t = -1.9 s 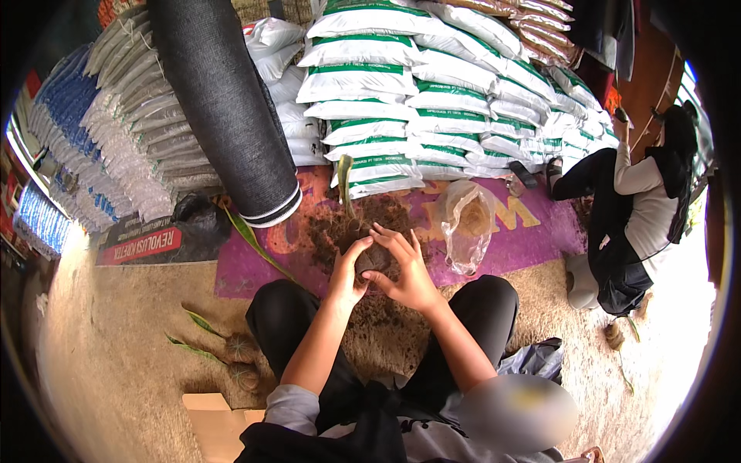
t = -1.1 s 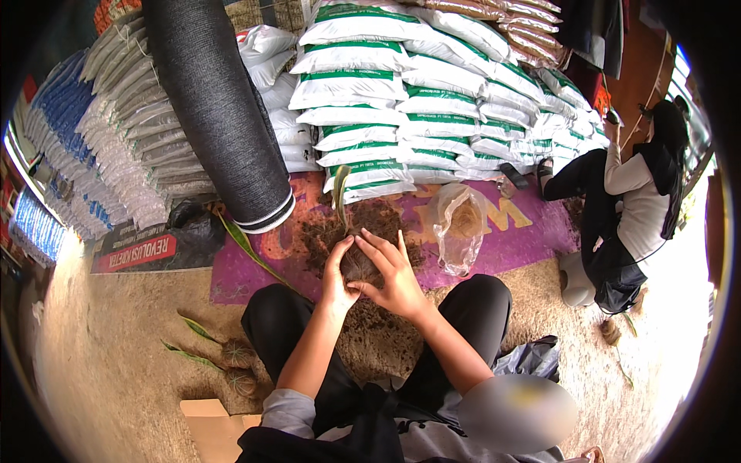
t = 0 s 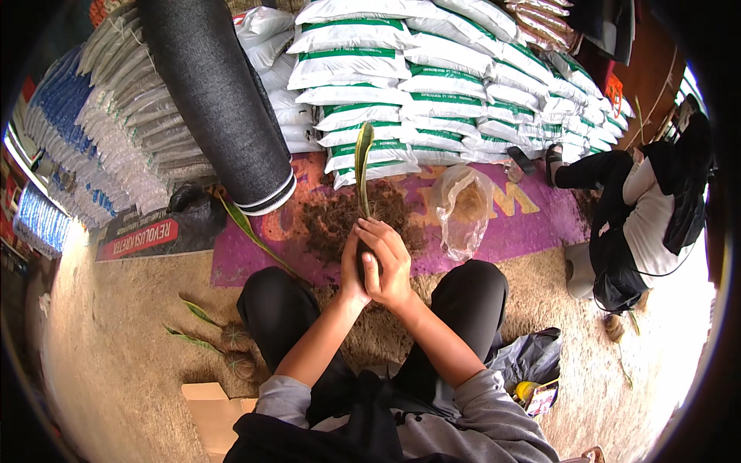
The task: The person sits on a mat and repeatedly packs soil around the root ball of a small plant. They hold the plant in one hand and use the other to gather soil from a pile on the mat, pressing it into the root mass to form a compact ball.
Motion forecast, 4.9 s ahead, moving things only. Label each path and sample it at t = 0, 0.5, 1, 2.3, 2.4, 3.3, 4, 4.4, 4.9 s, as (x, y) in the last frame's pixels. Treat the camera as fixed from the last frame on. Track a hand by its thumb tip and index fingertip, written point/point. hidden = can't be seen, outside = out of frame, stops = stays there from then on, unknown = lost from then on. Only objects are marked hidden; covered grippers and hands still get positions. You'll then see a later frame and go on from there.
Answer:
snake plant with soil root ball: (367, 247) (375, 232) (367, 245) (354, 244) (350, 242) (355, 245) (358, 245) (351, 244) (349, 245)
left hand: (346, 231)/(373, 224) (337, 217)/(367, 208) (352, 225)/(370, 223) (334, 218)/(355, 217) (330, 218)/(350, 217) (331, 221)/(351, 213) (332, 222)/(354, 213) (320, 220)/(346, 206) (323, 221)/(349, 212)
right hand: (361, 253)/(363, 228) (379, 235)/(396, 204) (367, 254)/(376, 222) (370, 244)/(378, 204) (357, 262)/(365, 212) (353, 255)/(359, 221) (365, 236)/(366, 217) (392, 227)/(379, 208) (355, 255)/(363, 215)

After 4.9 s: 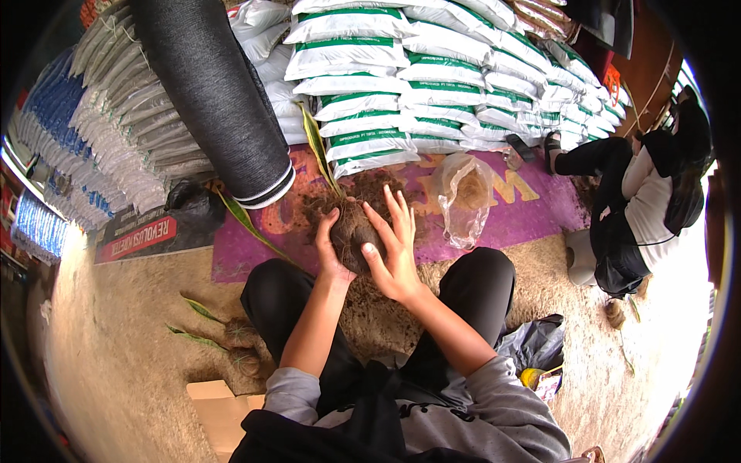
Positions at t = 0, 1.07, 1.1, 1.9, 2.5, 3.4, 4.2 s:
snake plant with soil root ball: (354, 235) (352, 234) (349, 233) (358, 232) (373, 225) (371, 231) (370, 235)
left hand: (327, 212)/(353, 202) (326, 209)/(356, 204) (325, 209)/(356, 204) (345, 211)/(364, 211) (344, 211)/(367, 200) (337, 207)/(374, 204) (353, 214)/(376, 211)
right hand: (362, 245)/(369, 205) (369, 239)/(376, 195) (371, 240)/(377, 194) (355, 256)/(361, 213) (367, 237)/(383, 200) (366, 242)/(378, 199) (372, 239)/(379, 206)

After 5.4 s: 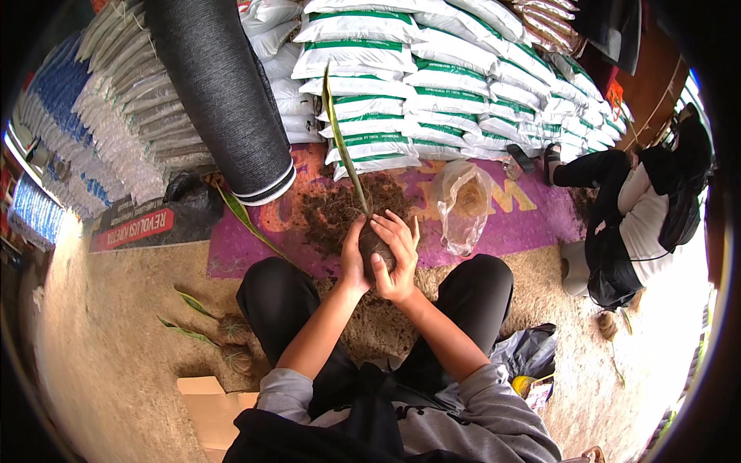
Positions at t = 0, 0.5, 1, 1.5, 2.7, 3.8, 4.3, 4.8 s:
snake plant with soil root ball: (375, 243) (378, 234) (376, 247) (372, 246) (378, 230) (371, 229) (364, 232) (373, 237)
left hand: (357, 217)/(379, 218) (344, 212)/(369, 208) (359, 223)/(380, 223) (352, 219)/(372, 225) (341, 211)/(366, 202) (338, 209)/(366, 204) (341, 212)/(370, 210) (350, 214)/(378, 213)
right hand: (372, 255)/(374, 226) (368, 245)/(389, 206) (367, 265)/(382, 224) (361, 266)/(365, 226) (369, 242)/(392, 201) (367, 241)/(385, 201) (366, 245)/(382, 211) (377, 237)/(385, 206)

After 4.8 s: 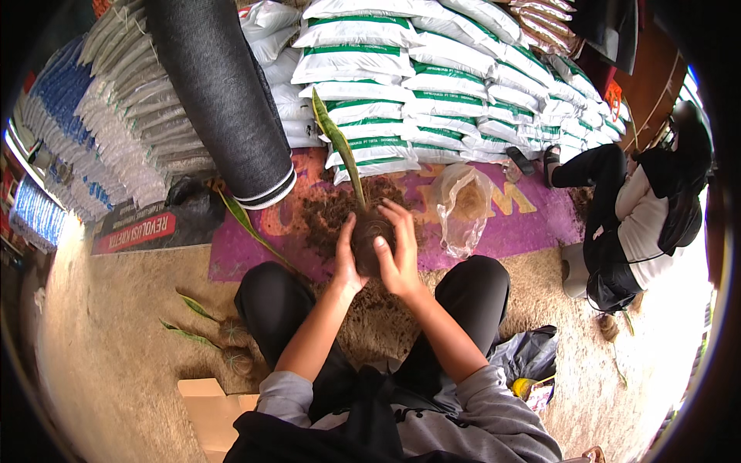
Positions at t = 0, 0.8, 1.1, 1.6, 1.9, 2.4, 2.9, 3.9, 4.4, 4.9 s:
snake plant with soil root ball: (372, 240) (328, 252) (319, 256) (315, 260) (309, 264) (312, 267) (309, 269) (312, 268) stops
left hand: (348, 217)/(376, 217) (307, 233)/(324, 225) (299, 242)/(313, 233) (294, 249)/(307, 242) (287, 252)/(301, 244) (289, 257)/(303, 247) (286, 261)/(301, 250) (290, 259)/(305, 250) stops
right hand: (375, 240)/(383, 209) (412, 234)/(414, 232) (378, 268)/(372, 243) (383, 250)/(380, 248) (374, 201)/(373, 195) (353, 257)/(338, 248) (355, 219)/(357, 210) (360, 255)/(346, 238) (390, 205)/(390, 198) (383, 221)/(385, 207)

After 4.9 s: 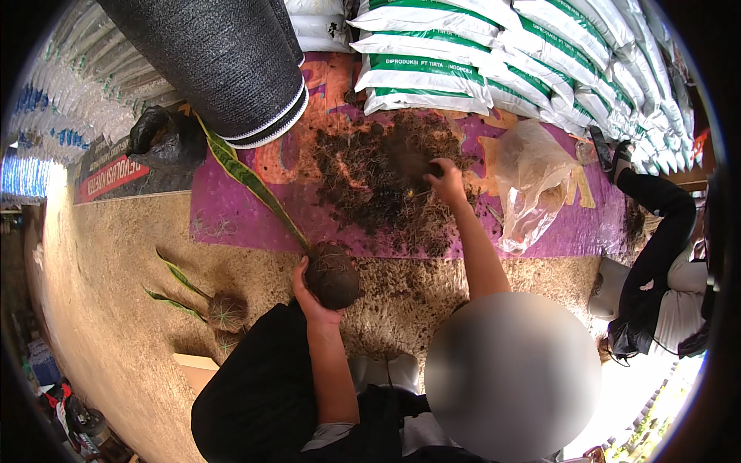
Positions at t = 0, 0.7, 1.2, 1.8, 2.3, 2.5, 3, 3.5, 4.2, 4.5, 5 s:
snake plant with soil root ball: (331, 275) (337, 274) (339, 270) (339, 269) (339, 271) (342, 268) (345, 271) stops
small dark soil clod: (434, 170) (460, 160) (482, 159) stops
left hand: (301, 260)/(324, 244) (308, 256)/(331, 242) (310, 253)/(332, 240) (310, 253)/(331, 239) (310, 254)/(332, 240) (312, 252)/(336, 239) (314, 252)/(340, 238) (321, 252)/(346, 239) (321, 252)/(350, 240) (322, 250)/(352, 239) (319, 251)/(346, 239)
right hand: (426, 175)/(432, 157) (453, 162)/(461, 152) (376, 194)/(374, 169) (370, 187)/(372, 163) (387, 211)/(386, 175) (390, 213)/(388, 175) (415, 178)/(416, 155) (397, 208)/(398, 182) (397, 228)/(390, 198) (401, 226)/(392, 210) (403, 183)/(400, 171)

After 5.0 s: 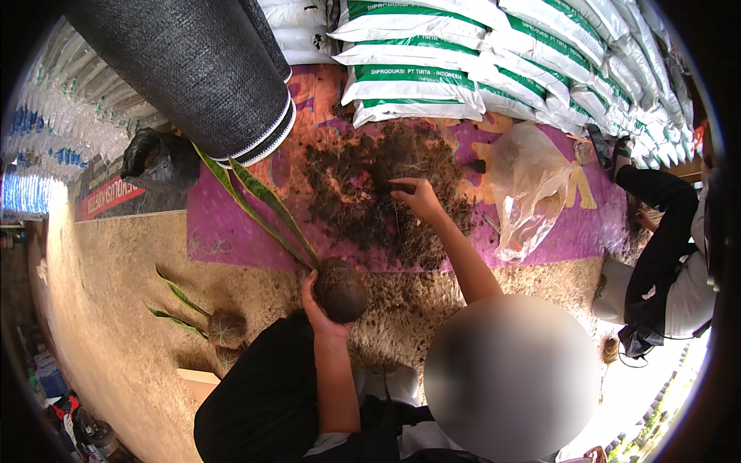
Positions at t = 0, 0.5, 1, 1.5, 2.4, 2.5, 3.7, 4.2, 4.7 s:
snake plant with soil root ball: (339, 289) (348, 299) (382, 327) (429, 266) (427, 257) (427, 258) (436, 254) (448, 273) (434, 294)
handful of dark soil: (399, 189) (435, 170) (508, 143) (485, 202) (457, 244) (455, 244) hidden hidden hidden
left hand: (309, 272)/(336, 258) (315, 279)/(343, 263) (323, 302)/(384, 277) (382, 213)/(437, 212) (384, 191)/(424, 180) (382, 191)/(426, 180) (414, 209)/(431, 193) (433, 220)/(452, 208) (404, 223)/(445, 202)
right hand: (396, 195)/(393, 184) (433, 133)/(417, 130) (523, 113)/(490, 106) (494, 191)/(475, 173) (515, 255)/(497, 163) (524, 248)/(498, 158) (511, 155)/(505, 113) (538, 173)/(498, 116) (454, 293)/(454, 249)

